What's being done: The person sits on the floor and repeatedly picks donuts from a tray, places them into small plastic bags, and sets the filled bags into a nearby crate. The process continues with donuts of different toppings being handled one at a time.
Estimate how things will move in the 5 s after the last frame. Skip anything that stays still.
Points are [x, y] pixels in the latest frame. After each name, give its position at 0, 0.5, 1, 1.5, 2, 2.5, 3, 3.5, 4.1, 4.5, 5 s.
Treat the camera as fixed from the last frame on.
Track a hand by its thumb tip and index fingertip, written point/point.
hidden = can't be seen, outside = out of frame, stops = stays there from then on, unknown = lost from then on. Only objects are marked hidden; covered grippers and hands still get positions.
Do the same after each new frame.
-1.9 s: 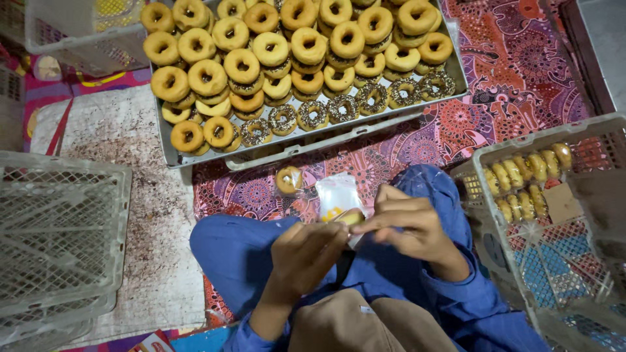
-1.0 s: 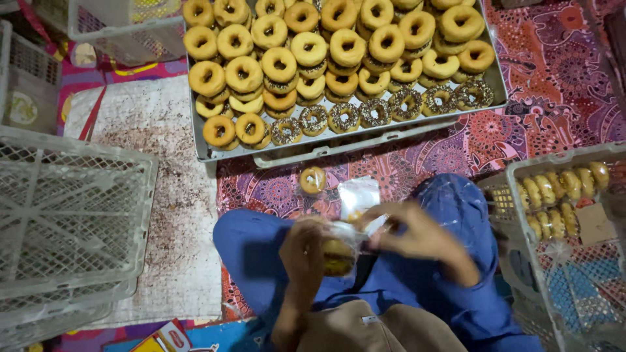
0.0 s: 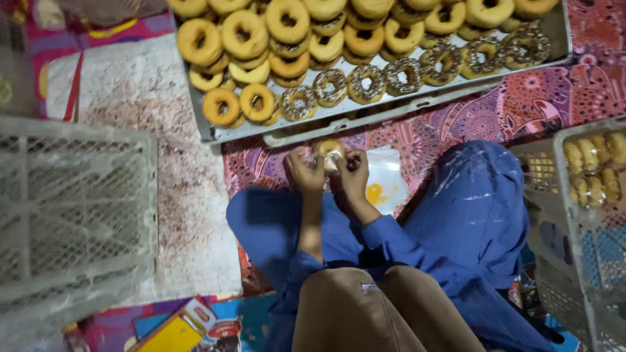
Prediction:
bagged donut: [331, 156] [371, 194] [468, 280] outside outside hidden hidden hidden hidden hidden hidden
bagged donut: [331, 152] [369, 177] [466, 265] outside outside hidden hidden hidden hidden hidden hidden
chocolate sprinkle donut: [256, 102] [256, 102] [256, 102] [256, 102] [256, 102] [256, 102] [256, 102] [275, 114] [310, 203] [325, 216] [341, 199]
clear plastic bag with yellow logo: hidden hidden hidden hidden hidden [380, 183] [384, 197] [245, 215] [275, 200] [292, 207] [337, 208]
left hand: [320, 154]/[305, 151] [358, 184]/[354, 162] [452, 224]/[444, 203] [418, 214]/[417, 184] [381, 202]/[373, 189] [385, 212]/[366, 192] [400, 199]/[405, 181] [222, 217]/[229, 213] [252, 200]/[267, 173] [261, 211]/[268, 185] [344, 217]/[334, 177]
right hand: [338, 157]/[348, 157] [360, 203]/[377, 174] [468, 281]/[499, 254] outside outside [382, 181]/[384, 171] [395, 205]/[386, 185] [267, 125]/[284, 121] [316, 225]/[317, 189] [341, 245]/[342, 214] [384, 253]/[390, 236]

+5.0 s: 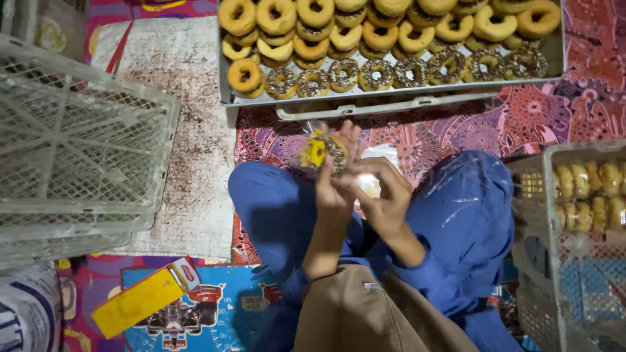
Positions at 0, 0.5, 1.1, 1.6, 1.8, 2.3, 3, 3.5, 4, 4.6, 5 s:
chocolate sprinkle donut: [328, 154] hidden hidden [318, 215] [322, 220] [295, 201] [337, 154] stops
chocolate sprinkle donut: [245, 75] [245, 75] [245, 75] [245, 75] [245, 75] [245, 75] [245, 75] [245, 75] [248, 87] [289, 159] [298, 152]
clear plastic bag with yellow logo: [321, 154] [383, 195] [346, 204] [319, 210] [324, 214] [295, 197] [335, 155] stops
clear plastic bag with yellow logo: hidden hidden hidden hidden hidden hidden [370, 180] [379, 160] [236, 171] [271, 151] [294, 152]
small yellowish tape roll: hidden [392, 188] [369, 201] [371, 188] hidden hidden hidden hidden hidden hidden hidden
left hand: [325, 158]/[323, 128] [372, 197]/[368, 193] [366, 220]/[367, 213] [298, 189]/[300, 180] [301, 192]/[306, 198] [266, 181]/[268, 184] [328, 149]/[319, 148] [405, 190]/[412, 168] [214, 166]/[220, 158] [251, 152]/[269, 126] [290, 147]/[299, 118]
right hand: [349, 178]/[356, 162] [411, 188]/[410, 179] [371, 224]/[373, 215] [377, 203]/[372, 190] [335, 207]/[340, 202] [305, 180]/[310, 186] [375, 173]/[375, 165] [390, 181]/[386, 160] [234, 102]/[256, 88] [286, 171]/[293, 142] [320, 156]/[332, 150]

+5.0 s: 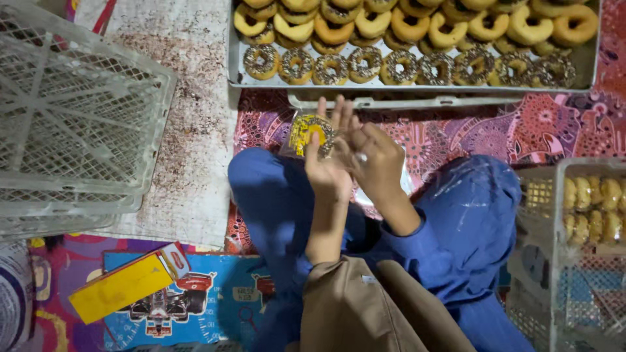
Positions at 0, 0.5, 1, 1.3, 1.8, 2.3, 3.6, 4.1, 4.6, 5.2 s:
chocolate sprinkle donut: [315, 138] [406, 244] [385, 228] [372, 219] [351, 203] [304, 184] [352, 140] stops
chocolate sprinkle donut: hidden hidden hidden hidden hidden hidden hidden outside [448, 131] [372, 173]
clear plastic bag with yellow logo: [310, 137] [409, 239] [387, 223] [373, 213] [351, 198] [304, 182] [351, 142] stops
clear plastic bag with yellow logo: hidden hidden hidden hidden hidden hidden [424, 151] [359, 183] [363, 130] [364, 163]
small yellowish tape roll: hidden hidden [428, 194] [402, 189] [383, 191] hidden hidden hidden hidden hidden
left hand: [311, 133]/[321, 101] [367, 187]/[383, 196] [403, 226]/[416, 220] [398, 205]/[402, 194] [329, 168]/[332, 172] [277, 167]/[278, 170] [422, 172]/[420, 146] [348, 172]/[354, 168] [343, 122]/[361, 115] [368, 163]/[371, 132]
right hand: [343, 145]/[356, 139] [406, 215]/[405, 206] [430, 222]/[427, 206] [401, 211]/[404, 204] [372, 206]/[364, 171] [319, 172]/[323, 174] [410, 175]/[418, 144] outside [447, 143]/[477, 104] [389, 197]/[398, 168]

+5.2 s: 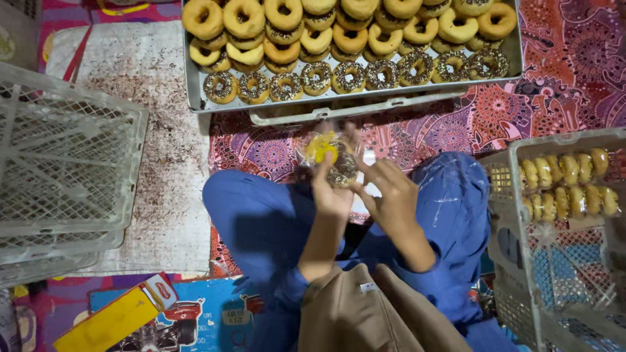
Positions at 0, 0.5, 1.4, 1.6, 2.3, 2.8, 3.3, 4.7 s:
chocolate sprinkle donut: [320, 139] [320, 139] [320, 139] [320, 139] [320, 139] [320, 145] [275, 227] [547, 217]
chocolate sprinkle donut: [323, 135] [323, 135] [323, 135] [323, 135] [323, 135] [321, 142] [272, 215] [556, 214]
chocolate sprinkle donut: [335, 161] [328, 172] [313, 197] [287, 209] [309, 166] [321, 149] [266, 208] [556, 216]
clear plastic bag with yellow logo: hidden hidden hidden hidden hidden hidden [269, 234] [536, 223]
clear plastic bag with yellow logo: [322, 138] [322, 138] [322, 138] [322, 138] [322, 138] [321, 144] [272, 215] [556, 214]
clear plastic bag with yellow logo: [325, 153] [331, 171] [314, 195] [288, 207] [309, 166] [321, 151] [266, 208] [556, 216]
small yellowish tape roll: hidden [386, 167] [366, 180] [363, 182] hidden hidden hidden hidden
left hand: [326, 151]/[328, 122] [339, 167]/[336, 154] [320, 203]/[320, 201] [272, 187]/[273, 185] [294, 169]/[288, 171] [317, 146]/[317, 137] [264, 225]/[258, 189] [175, 168]/[154, 151]
right hand: [350, 181]/[352, 152] [384, 192]/[384, 184] [395, 185]/[397, 178] [383, 192]/[386, 186] [317, 177]/[323, 172] [323, 148]/[332, 147] [265, 242]/[263, 198] [543, 209]/[561, 192]

